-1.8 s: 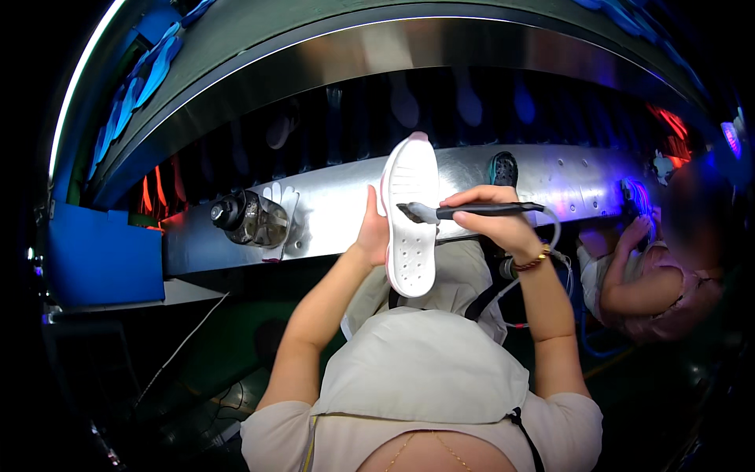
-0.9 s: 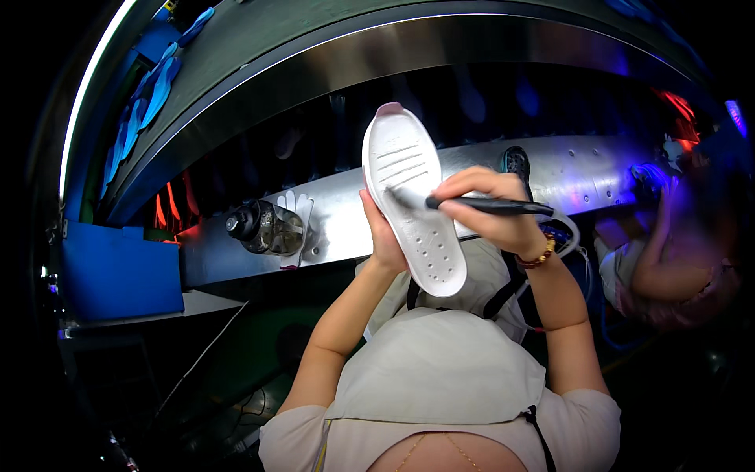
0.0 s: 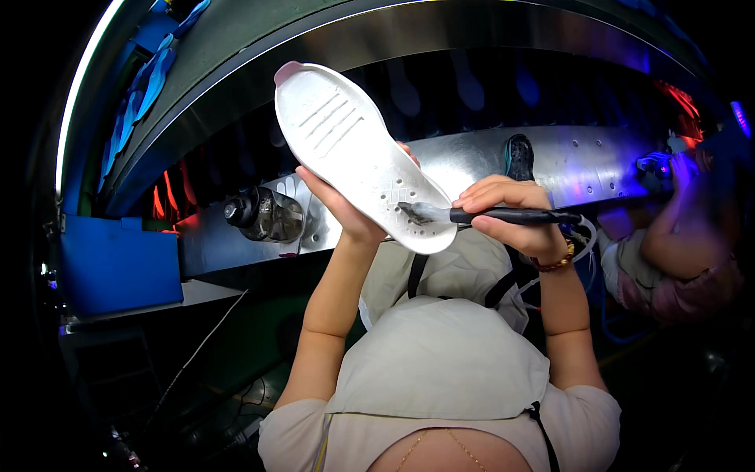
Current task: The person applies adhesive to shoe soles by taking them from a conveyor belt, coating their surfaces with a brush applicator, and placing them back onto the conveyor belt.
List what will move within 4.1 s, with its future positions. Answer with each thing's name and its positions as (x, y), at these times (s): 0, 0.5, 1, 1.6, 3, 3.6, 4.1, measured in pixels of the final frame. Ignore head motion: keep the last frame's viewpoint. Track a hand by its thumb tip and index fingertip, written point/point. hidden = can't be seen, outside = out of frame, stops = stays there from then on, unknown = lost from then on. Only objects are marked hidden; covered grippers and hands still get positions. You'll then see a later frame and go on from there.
white shoe sole with pink trim: (360, 159) (397, 129) (465, 167) (443, 220) (448, 190) (428, 187) (188, 49)
black-handled glue brush: (484, 216) (474, 213) (478, 256) (500, 244) (498, 198) (470, 230) (533, 184)
left hand: (289, 176)/(374, 125) (330, 171)/(397, 131) (397, 176)/(437, 170) (411, 205)/(433, 210) (395, 195)/(431, 189) (386, 196)/(416, 187) (181, 103)/(203, 58)
right hand: (475, 239)/(469, 223) (477, 224)/(465, 210) (478, 277)/(460, 261) (499, 261)/(483, 253) (488, 198)/(478, 193) (465, 219)/(455, 217) (546, 177)/(530, 178)

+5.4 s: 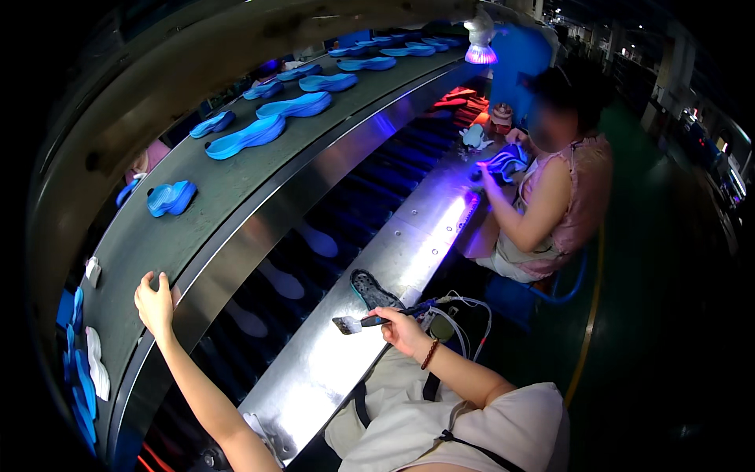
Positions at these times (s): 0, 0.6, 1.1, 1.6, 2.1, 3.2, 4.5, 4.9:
black-handled glue brush: (373, 320) (385, 317) (377, 322) (375, 321) (383, 304) (386, 290) (378, 296) (378, 296)
left hand: (161, 275)/(150, 274) (145, 266)/(157, 284) (139, 274)/(150, 296) (155, 277)/(159, 286) (153, 271)/(173, 287) (160, 267)/(177, 287) (168, 260)/(181, 279) (176, 257)/(180, 270)
right hand: (378, 310)/(370, 315) (378, 306)/(370, 311) (373, 312)/(365, 315) (380, 310)/(375, 314) (395, 285)/(392, 289) (412, 276)/(391, 284) (234, 193)/(230, 173) (247, 186)/(244, 179)

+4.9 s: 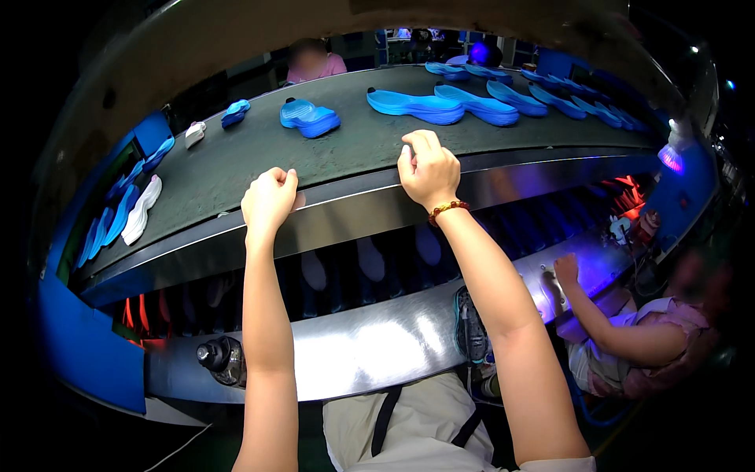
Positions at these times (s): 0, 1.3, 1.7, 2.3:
right hand: (405, 150)/(406, 142) (415, 149)/(420, 156) (417, 150)/(423, 157) (422, 148)/(427, 156)

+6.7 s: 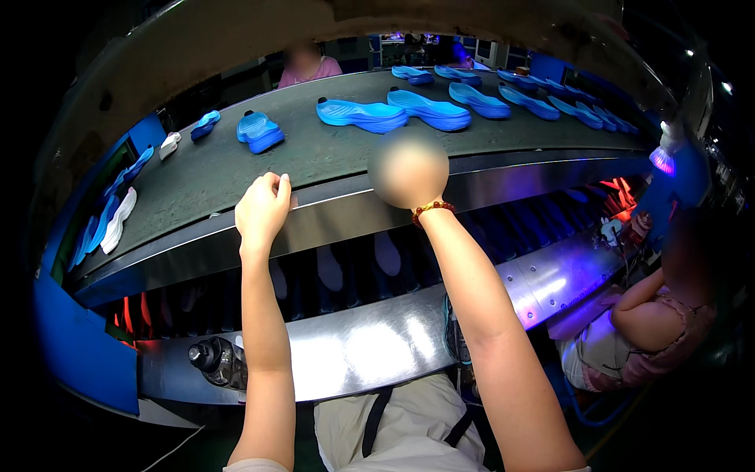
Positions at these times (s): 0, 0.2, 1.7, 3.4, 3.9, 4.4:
right hand: (386, 161)/(390, 152) (386, 160)/(391, 150) (405, 153)/(411, 161) (407, 158)/(414, 144) (414, 156)/(419, 146) (422, 147)/(420, 138)

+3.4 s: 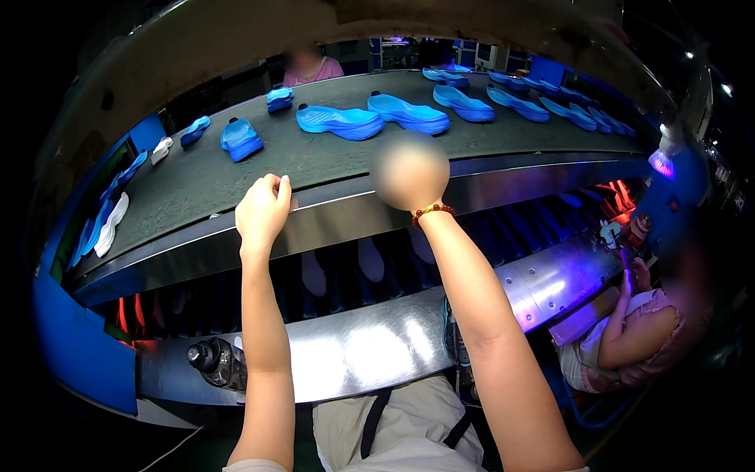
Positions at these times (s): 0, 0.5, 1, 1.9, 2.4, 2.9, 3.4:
right hand: (386, 164)/(393, 149) (392, 162)/(398, 152) (398, 153)/(397, 144) unknown

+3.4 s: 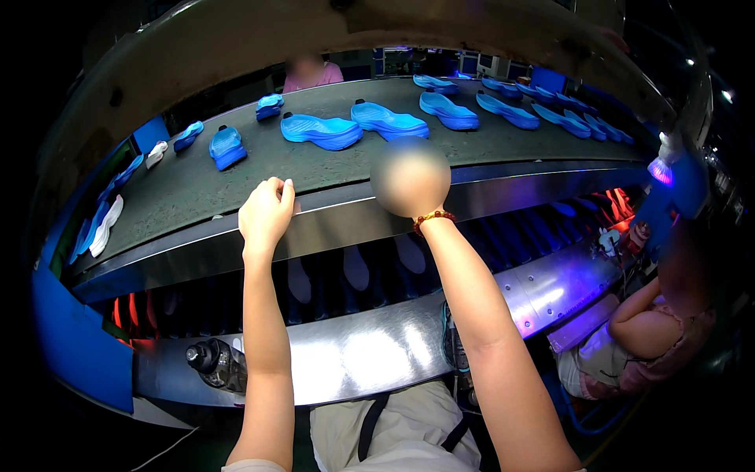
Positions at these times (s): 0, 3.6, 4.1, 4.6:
left hand: (288, 182)/(282, 195) (315, 177)/(307, 190) (320, 176)/(312, 189) (325, 175)/(315, 187)

